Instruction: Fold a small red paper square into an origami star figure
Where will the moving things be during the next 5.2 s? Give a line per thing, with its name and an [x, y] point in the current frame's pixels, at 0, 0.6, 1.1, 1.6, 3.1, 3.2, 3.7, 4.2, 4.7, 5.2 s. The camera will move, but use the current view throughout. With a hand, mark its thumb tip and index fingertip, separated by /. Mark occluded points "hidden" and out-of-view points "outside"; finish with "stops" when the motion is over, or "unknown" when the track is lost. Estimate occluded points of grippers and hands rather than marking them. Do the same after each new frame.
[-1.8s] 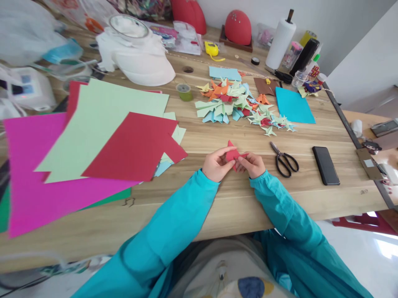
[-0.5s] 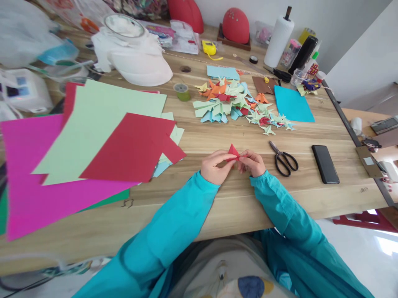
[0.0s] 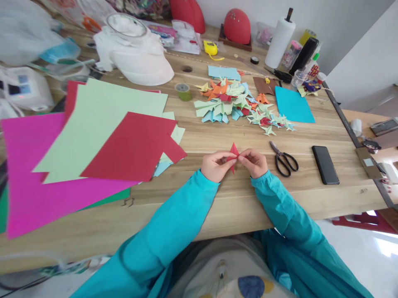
left hand: [238, 159]/[236, 157] [239, 159]/[230, 148] [238, 159]/[229, 148] [236, 158]/[228, 149] [240, 162]/[234, 154] [237, 156]/[235, 152] [241, 160]/[237, 154] [239, 164]/[238, 157] [234, 154]/[234, 146] [240, 159]/[237, 155]
right hand: [238, 158]/[239, 158] [240, 156]/[240, 159] [240, 155]/[241, 161] [239, 155]/[240, 162] [238, 157]/[240, 166] [240, 154]/[243, 164] [238, 155]/[239, 165] [239, 156]/[239, 170] [245, 148]/[243, 163] [240, 153]/[239, 160]

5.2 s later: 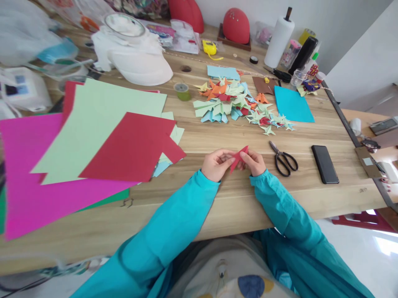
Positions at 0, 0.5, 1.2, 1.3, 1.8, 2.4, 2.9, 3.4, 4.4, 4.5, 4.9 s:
left hand: [239, 159]/[237, 155] [240, 163]/[243, 162] [238, 158]/[233, 160] [238, 158]/[233, 160] [237, 158]/[232, 160] [235, 155]/[229, 155] [238, 159]/[231, 155] stops
right hand: [239, 153]/[238, 160] [241, 153]/[241, 159] [239, 156]/[238, 158] [239, 156]/[238, 159] [238, 156]/[237, 163] [235, 161]/[234, 161] stops

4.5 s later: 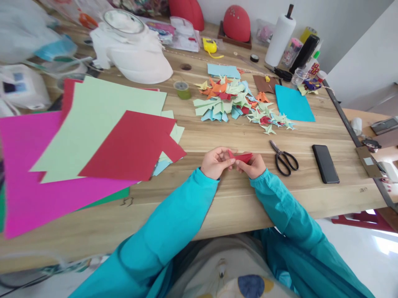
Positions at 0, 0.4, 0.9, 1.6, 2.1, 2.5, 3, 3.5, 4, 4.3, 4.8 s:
left hand: [239, 160]/[234, 154] [236, 159]/[233, 153] [241, 164]/[239, 156] [239, 160]/[231, 161] [237, 155]/[230, 156] [240, 161]/[233, 158] [240, 160]/[235, 156] [237, 156]/[233, 145] [235, 157]/[235, 157] [233, 154]/[236, 150] [238, 159]/[233, 157]
right hand: [234, 160]/[236, 165] [236, 160]/[233, 160] [238, 159]/[240, 164] [238, 161]/[241, 165] [236, 162]/[238, 164] [235, 162]/[238, 165] [235, 163]/[237, 164] [243, 151]/[239, 158] [242, 151]/[239, 157] [242, 149]/[240, 158] [246, 145]/[245, 154]

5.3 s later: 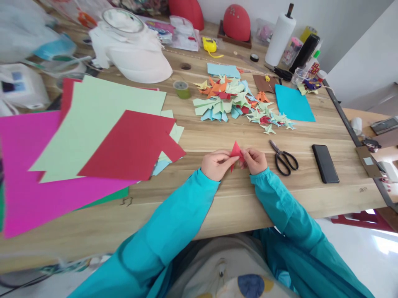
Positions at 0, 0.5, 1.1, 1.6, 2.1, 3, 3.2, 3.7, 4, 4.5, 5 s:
left hand: [238, 158]/[235, 163] [236, 158]/[229, 164] [233, 153]/[234, 151] [229, 149]/[228, 146] [232, 153]/[227, 146] [242, 163]/[233, 156] [242, 161]/[239, 158] [241, 159]/[239, 161] [240, 158]/[238, 160] [241, 157]/[242, 161] [241, 159]/[241, 157]
right hand: [241, 150]/[240, 158] [238, 153]/[240, 159] [241, 150]/[239, 158] [236, 159]/[235, 156] [232, 162]/[234, 165] [240, 153]/[239, 156] [239, 153]/[238, 156] [240, 152]/[239, 155] [240, 153]/[239, 155] [243, 151]/[243, 154] [242, 150]/[241, 155]

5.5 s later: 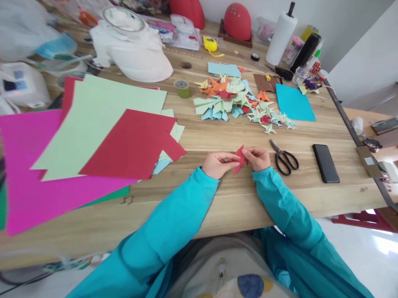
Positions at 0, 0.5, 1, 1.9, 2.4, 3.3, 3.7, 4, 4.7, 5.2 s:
small red folded origami paper: [239, 158] [234, 151] [235, 151] [236, 151] [236, 150] [236, 151] [236, 149] [237, 150] [236, 153] [235, 154]
left hand: [242, 165]/[240, 158] [234, 155]/[233, 148] [236, 158]/[234, 149] [235, 155]/[235, 150] [236, 155]/[237, 151] [235, 156]/[238, 151] [236, 156]/[237, 152] [238, 156]/[237, 152] [235, 154]/[234, 143] [239, 159]/[237, 154]
right hand: [242, 150]/[241, 154] [239, 157]/[239, 150] stops

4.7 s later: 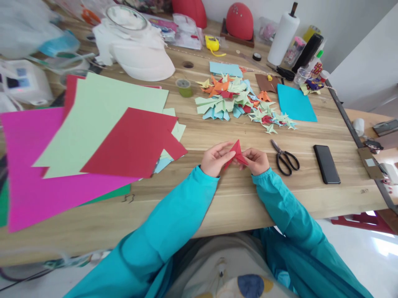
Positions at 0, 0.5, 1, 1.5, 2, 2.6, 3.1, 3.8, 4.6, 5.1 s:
left hand: [236, 154]/[234, 143] [240, 158]/[238, 154] [239, 157]/[236, 154] [239, 157]/[236, 153] [241, 159]/[238, 153] [241, 161]/[238, 154] [239, 158]/[236, 152] [240, 159]/[237, 156] [235, 150]/[233, 151] [238, 155]/[236, 155]
right hand: [239, 156]/[241, 159] [239, 158]/[239, 160] [241, 156]/[239, 160] [239, 156]/[240, 160] [239, 156]/[240, 158] [239, 156]/[240, 161] [234, 163]/[235, 166] [232, 168]/[236, 168] [240, 154]/[237, 163] [234, 164]/[235, 167]

